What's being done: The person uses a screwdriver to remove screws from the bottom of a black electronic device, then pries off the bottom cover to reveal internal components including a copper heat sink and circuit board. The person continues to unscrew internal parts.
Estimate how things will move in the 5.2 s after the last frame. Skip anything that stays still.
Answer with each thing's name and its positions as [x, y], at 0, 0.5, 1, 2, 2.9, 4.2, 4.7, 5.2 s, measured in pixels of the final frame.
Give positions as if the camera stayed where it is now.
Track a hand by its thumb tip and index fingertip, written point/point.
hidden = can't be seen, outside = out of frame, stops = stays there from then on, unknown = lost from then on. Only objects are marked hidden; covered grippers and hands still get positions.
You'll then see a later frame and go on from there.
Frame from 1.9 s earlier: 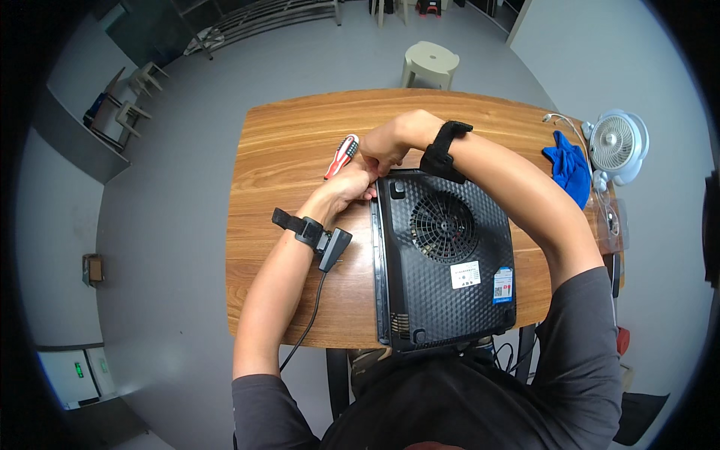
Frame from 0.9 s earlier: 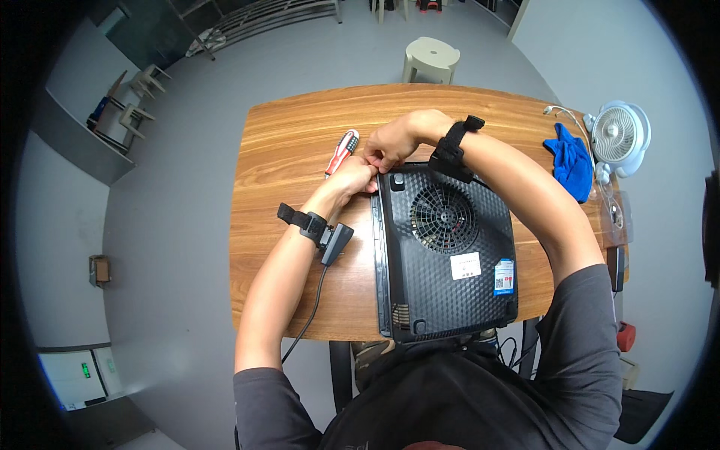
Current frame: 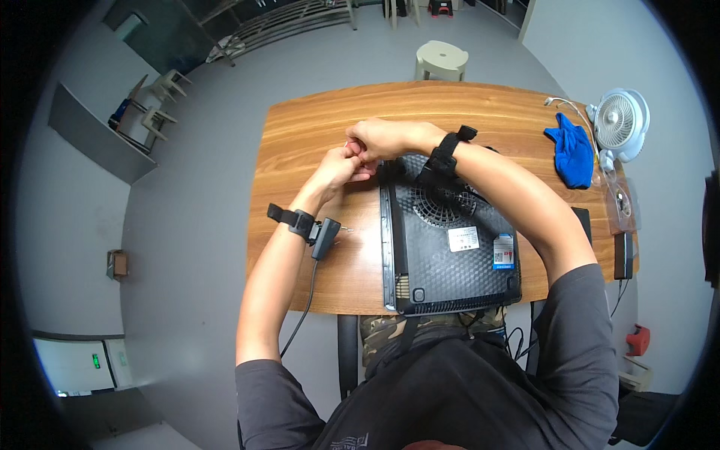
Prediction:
black induction cooker base housing with copper coil: [452, 228] [452, 228] [452, 228] [448, 225] [448, 227] [359, 232] [368, 225] [476, 232]
small metal screw: hidden [328, 192] [332, 229] hidden hidden hidden hidden hidden
left hand: [366, 154]/[371, 157] [328, 195]/[329, 195] [328, 231]/[327, 226] [396, 199]/[381, 190] [397, 199]/[380, 198] [298, 202]/[287, 207] [311, 183]/[300, 188] [476, 139]/[456, 156]
right hand: [363, 158]/[362, 150] [322, 191]/[322, 174] [372, 178]/[373, 171] [474, 182]/[491, 149] [484, 213]/[499, 178] [390, 214]/[395, 173] [396, 204]/[397, 178] [508, 165]/[476, 157]

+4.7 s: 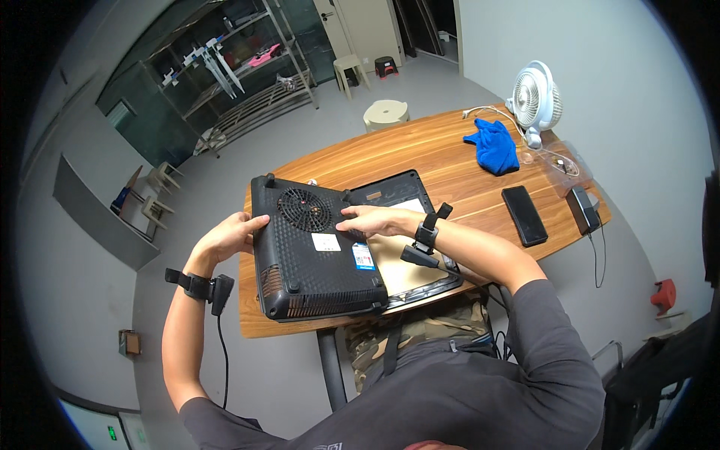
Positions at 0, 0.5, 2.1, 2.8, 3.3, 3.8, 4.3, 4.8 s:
black induction cooker base housing with copper coil: [317, 245] [374, 215] [384, 236] stops
left hand: [266, 214]/[265, 225] [358, 154]/[350, 171] [332, 238]/[330, 246] [327, 243]/[319, 248] [327, 242]/[320, 246] [329, 241]/[322, 247] [327, 243]/[321, 248] [319, 230]/[311, 241]
right hand: [338, 228]/[343, 214] [370, 158]/[369, 168] [439, 229]/[427, 212] [434, 232]/[422, 212] [432, 232]/[421, 212] [429, 224]/[430, 218] [430, 226]/[429, 219] [430, 227]/[425, 215]

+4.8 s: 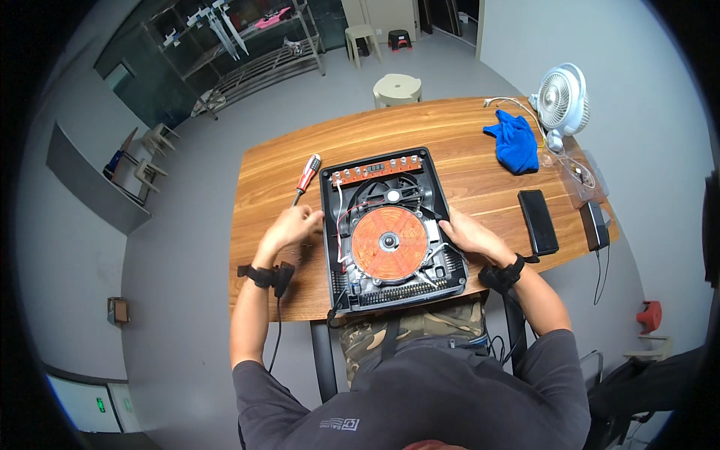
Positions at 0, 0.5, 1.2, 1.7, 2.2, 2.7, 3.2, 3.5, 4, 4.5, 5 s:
red and white screwdriver: [306, 179] [306, 176] [350, 154] [418, 169] [417, 172] [416, 173] [417, 170] [415, 171] [410, 175] [414, 173] [417, 169]
left hand: [321, 213]/[310, 223] [305, 192]/[294, 185] [350, 180]/[345, 177] [420, 193]/[414, 178] [420, 198]/[413, 191] [423, 203]/[413, 192] [424, 200]/[413, 187] [425, 201]/[416, 188] [425, 202]/[418, 194] [430, 201]/[418, 181] [424, 201]/[416, 184]
right hand: [441, 222]/[436, 208] [441, 223]/[434, 205] [438, 223]/[436, 208] [419, 167]/[430, 152] [404, 172]/[420, 159] [404, 174]/[422, 160] [409, 172]/[419, 150] [410, 174]/[417, 153] [400, 176]/[417, 158] [404, 173]/[424, 157] [409, 175]/[427, 154]

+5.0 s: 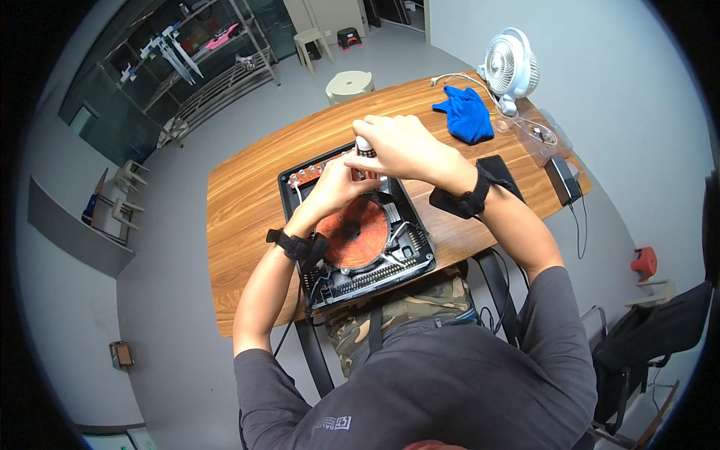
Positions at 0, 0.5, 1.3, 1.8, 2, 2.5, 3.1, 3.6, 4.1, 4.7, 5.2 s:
right hand: [355, 162]/[370, 138] [352, 169]/[361, 142] [356, 160]/[361, 138] [350, 161]/[354, 130] [353, 167]/[356, 135] [349, 165]/[353, 132] [353, 160]/[351, 132] [353, 162]/[352, 135] [353, 164]/[351, 138] [359, 163]/[355, 136] [357, 166]/[357, 140]

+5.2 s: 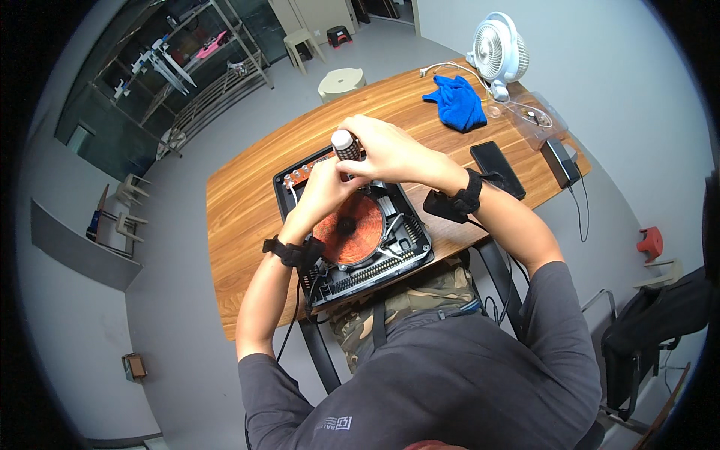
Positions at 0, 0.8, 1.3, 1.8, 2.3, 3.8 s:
red and white screwdriver: [348, 153] [353, 143] [353, 140] [346, 140] [331, 160] [315, 234]
small metal screw: hidden hidden hidden [350, 188] [276, 227] hidden
left hand: [366, 180]/[356, 168] [362, 178]/[359, 170] [362, 184]/[359, 174] [347, 191]/[346, 186] [273, 226]/[272, 227] [330, 261]/[324, 246]
right hand: [347, 162]/[345, 135] [348, 152]/[349, 131] [346, 146]/[348, 124] [339, 143]/[341, 120] [325, 160]/[326, 140] [308, 249]/[289, 220]

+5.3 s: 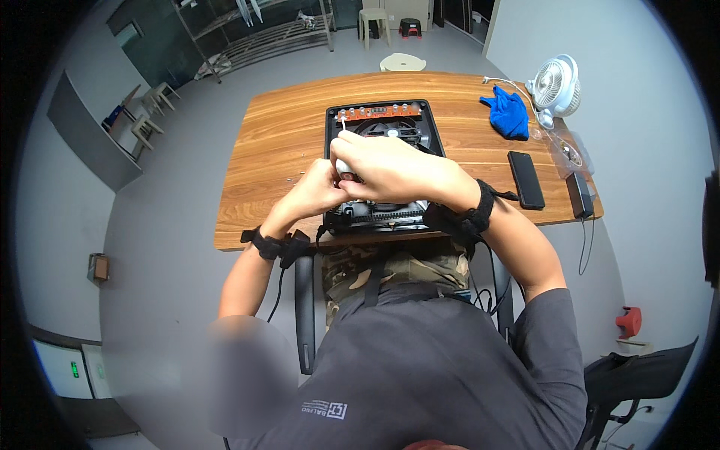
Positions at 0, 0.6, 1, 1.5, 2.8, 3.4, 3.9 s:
right hand: [341, 184]/[347, 163] [354, 177]/[355, 145] [354, 175]/[353, 152] [349, 177]/[348, 150] [343, 184]/[344, 150] [353, 173]/[348, 147] [353, 178]/[345, 154]

